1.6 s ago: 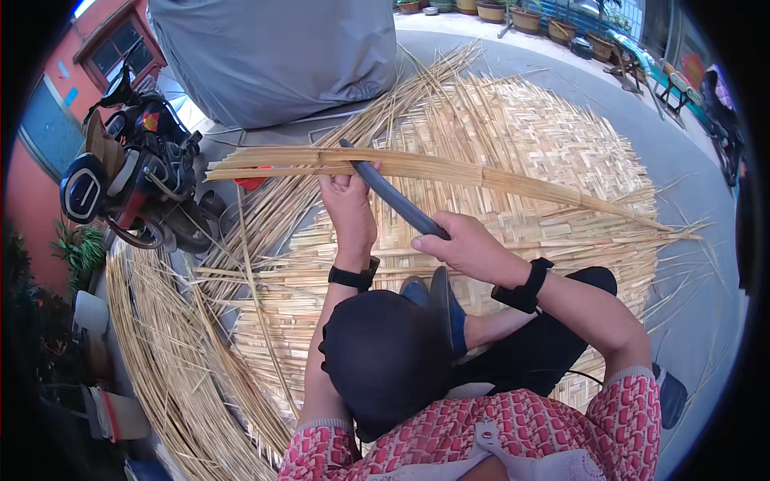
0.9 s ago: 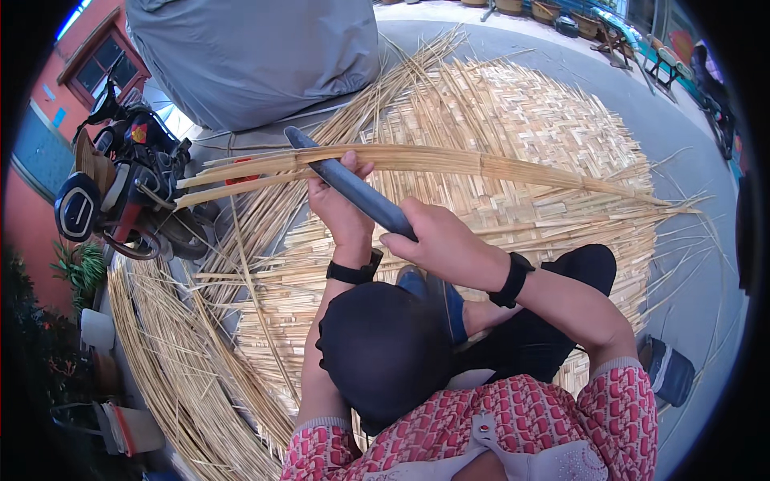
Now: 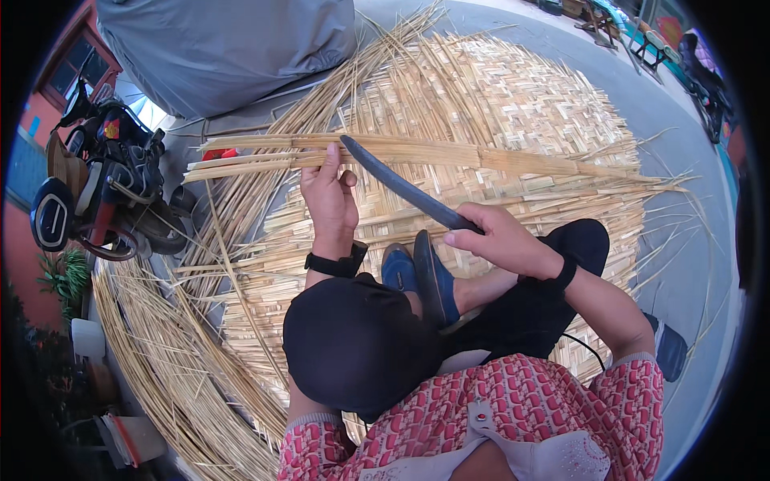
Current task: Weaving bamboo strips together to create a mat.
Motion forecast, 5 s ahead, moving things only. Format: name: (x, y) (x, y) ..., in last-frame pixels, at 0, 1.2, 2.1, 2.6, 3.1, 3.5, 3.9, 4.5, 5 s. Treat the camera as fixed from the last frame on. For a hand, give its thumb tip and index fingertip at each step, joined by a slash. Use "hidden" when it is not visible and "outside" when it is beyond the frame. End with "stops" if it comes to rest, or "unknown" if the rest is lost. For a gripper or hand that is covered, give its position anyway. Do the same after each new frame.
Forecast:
dark curved knife: (403, 189) (536, 169) (578, 166) (636, 159) (689, 159) (700, 186) (698, 182) (622, 216) (628, 228)
long flat bamboo strip: (439, 153) (487, 163) (477, 211) (492, 208) (516, 223) (503, 236) (482, 227) (429, 236) (465, 223)
long flat bamboo strip: hidden (494, 184) (493, 217) (512, 216) (551, 220) (556, 265) (528, 276) (465, 252) (470, 264)
left hand: (332, 147)/(330, 146) (227, 169)/(258, 145) (401, 333)/(400, 319) (393, 334)/(387, 332) (397, 336)/(394, 335) (395, 333)/(394, 333) (398, 327)/(397, 326) (231, 251)/(240, 251) (383, 306)/(389, 312)
right hand: (445, 241)/(455, 236) (536, 193)/(544, 208) (597, 195)/(598, 199) (629, 194)/(630, 196) (688, 196)/(688, 200) (694, 218)/(696, 226) (696, 216)/(698, 230) (616, 215)/(605, 218) (603, 192)/(612, 181)

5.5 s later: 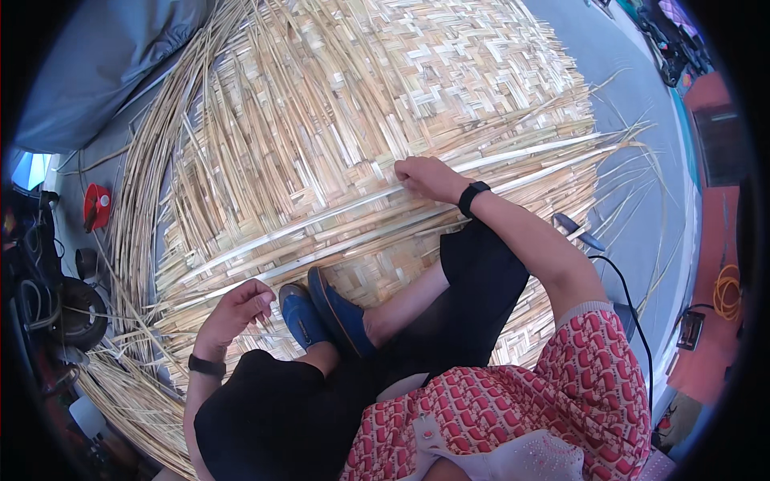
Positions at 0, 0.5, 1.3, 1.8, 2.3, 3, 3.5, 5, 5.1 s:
long flat bamboo strip: (391, 191) (475, 47) (431, 57) (370, 121) (360, 158) (361, 156) (321, 179) hidden hidden
left hand: (269, 296)/(271, 302) (351, 118)/(359, 128) (358, 80)/(392, 91) (311, 84)/(299, 68) (308, 184)/(296, 183) (296, 178)/(295, 176) (292, 199)/(288, 189) (336, 119)/(353, 125) (343, 118)/(357, 124)
right hand: (405, 185)/(405, 178) (470, 81)/(464, 78) (432, 99)/(422, 103) (414, 114)/(410, 112) (454, 127)/(453, 125) (429, 127)/(429, 127) (411, 130)/(409, 118) (375, 142)/(373, 140) (375, 143)/(373, 141)

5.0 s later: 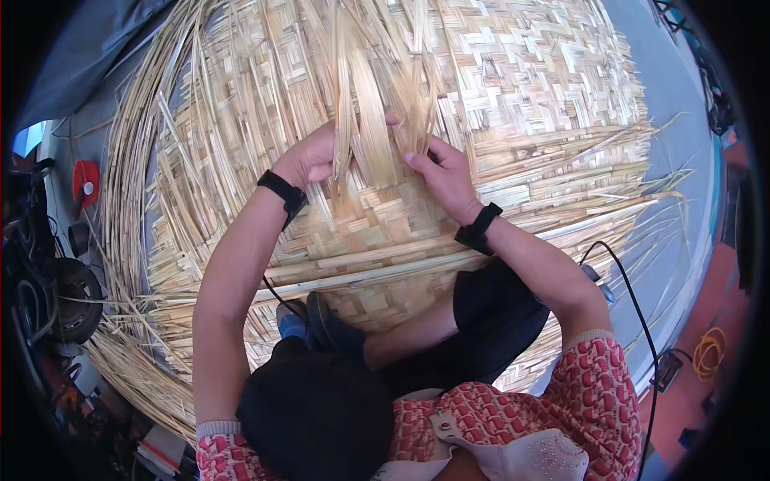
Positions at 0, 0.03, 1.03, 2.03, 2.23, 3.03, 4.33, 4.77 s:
long flat bamboo strip: hidden hidden (299, 199) (285, 266) (259, 182) (242, 226) (235, 215) (242, 219)
left hand: (359, 115)/(381, 123) (370, 117)/(386, 123) (293, 197)/(291, 179) (234, 163)/(273, 157) (244, 158)/(286, 167) (219, 230)/(218, 212) (223, 218)/(215, 205) (222, 218)/(221, 212)
right hand: (407, 156)/(404, 150) (407, 156)/(404, 150) (452, 171)/(437, 144) (322, 222)/(322, 210) (320, 202)/(332, 195) (322, 168)/(314, 164) (255, 205)/(250, 195) (321, 203)/(310, 177)

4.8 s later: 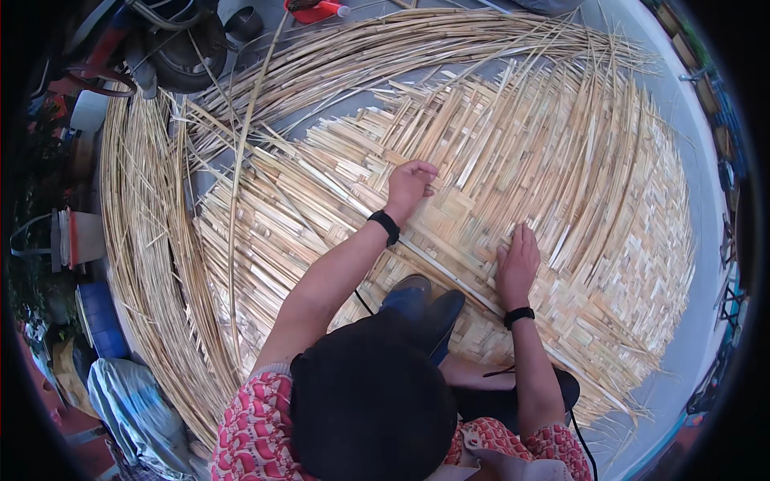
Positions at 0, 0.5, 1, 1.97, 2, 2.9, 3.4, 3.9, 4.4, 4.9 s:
long flat bamboo strip: (445, 192) (457, 199) (449, 183) (416, 200) (416, 195) (373, 166) (384, 175) (390, 159) (392, 158) (417, 180)
left hand: (431, 174)/(436, 171) (413, 167)/(416, 162) (423, 164)/(425, 162) (426, 158)/(422, 152) (427, 162)/(424, 156) (341, 146)/(343, 137) (382, 151)/(385, 139) (394, 151)/(398, 139) (386, 143)/(390, 135) (365, 152)/(368, 148)
right hand: (507, 243)/(519, 223) (491, 243)/(516, 224) (504, 244)/(520, 225) (430, 202)/(432, 196) (430, 201)/(432, 195) (414, 161)/(413, 146) (393, 176)/(394, 170) (396, 153)/(401, 157) (403, 143)/(414, 138) (461, 194)/(467, 184)

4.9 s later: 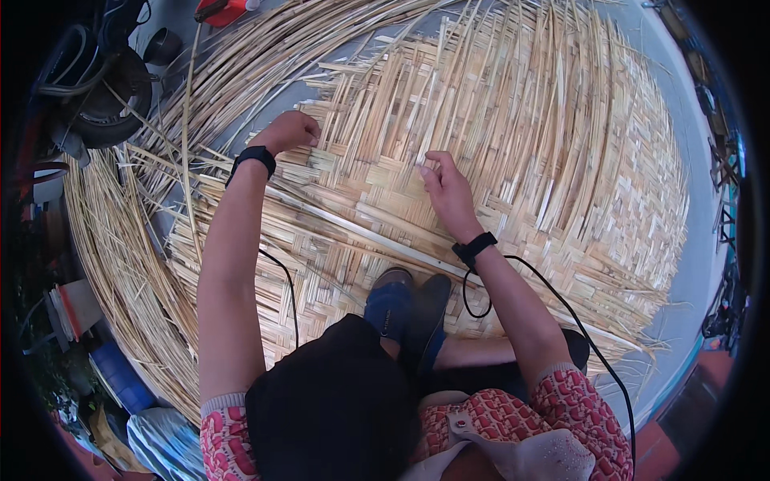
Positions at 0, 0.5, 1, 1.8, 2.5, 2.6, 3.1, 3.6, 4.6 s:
narrow bamboo strip: hidden hidden hidden hidden hidden hidden hidden (202, 262) (623, 232)
left hand: (311, 144)/(314, 139) (296, 145)/(303, 137) (451, 198)/(476, 178) (445, 259)/(462, 240) (217, 378)/(213, 374) (224, 367)/(222, 365) (215, 362)/(214, 360) (228, 330)/(231, 325) (371, 302)/(383, 281)
right hand: (424, 171)/(429, 157) (421, 206)/(420, 171) (521, 235)/(530, 209) (583, 256)/(590, 247) (323, 400)/(317, 379) (327, 393)/(323, 372) (340, 388)/(338, 373) (322, 375)/(321, 359) unknown

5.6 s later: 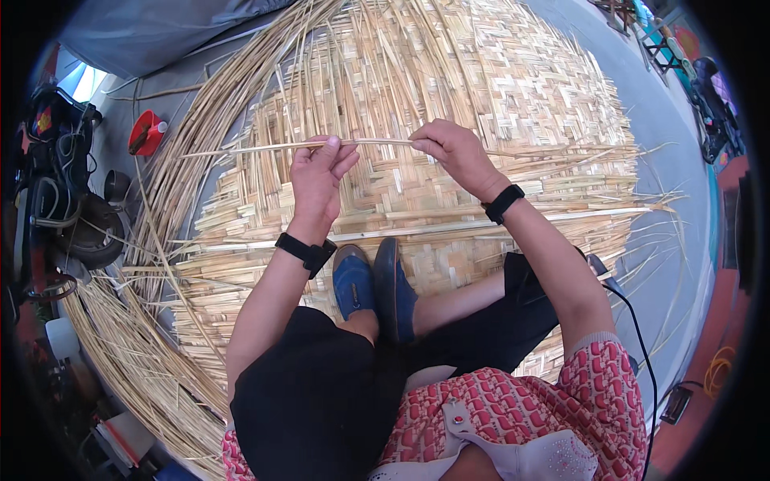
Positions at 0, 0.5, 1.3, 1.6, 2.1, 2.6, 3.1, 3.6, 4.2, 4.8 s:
narrow bamboo strip: (385, 142) (366, 158) (345, 158) (341, 160) (335, 157) (346, 166) (336, 160) (338, 166) (428, 165) (535, 97)
left hand: (332, 138)/(331, 136) (346, 157)/(342, 147) (310, 158)/(304, 154) (312, 161)/(302, 157) (306, 160)/(298, 158) (315, 166)/(305, 157) (308, 165)/(300, 162) (290, 157)/(279, 152) (394, 124)/(394, 123) (411, 127)/(395, 131)
right hand: (418, 143)/(421, 144) (376, 161)/(377, 157) (359, 155)/(360, 152) (351, 156)/(351, 153) (348, 152)/(350, 149) (350, 154)/(355, 165) (341, 159)/(346, 156) (373, 169)/(373, 159) (538, 160)/(528, 148) (523, 168)/(522, 168)

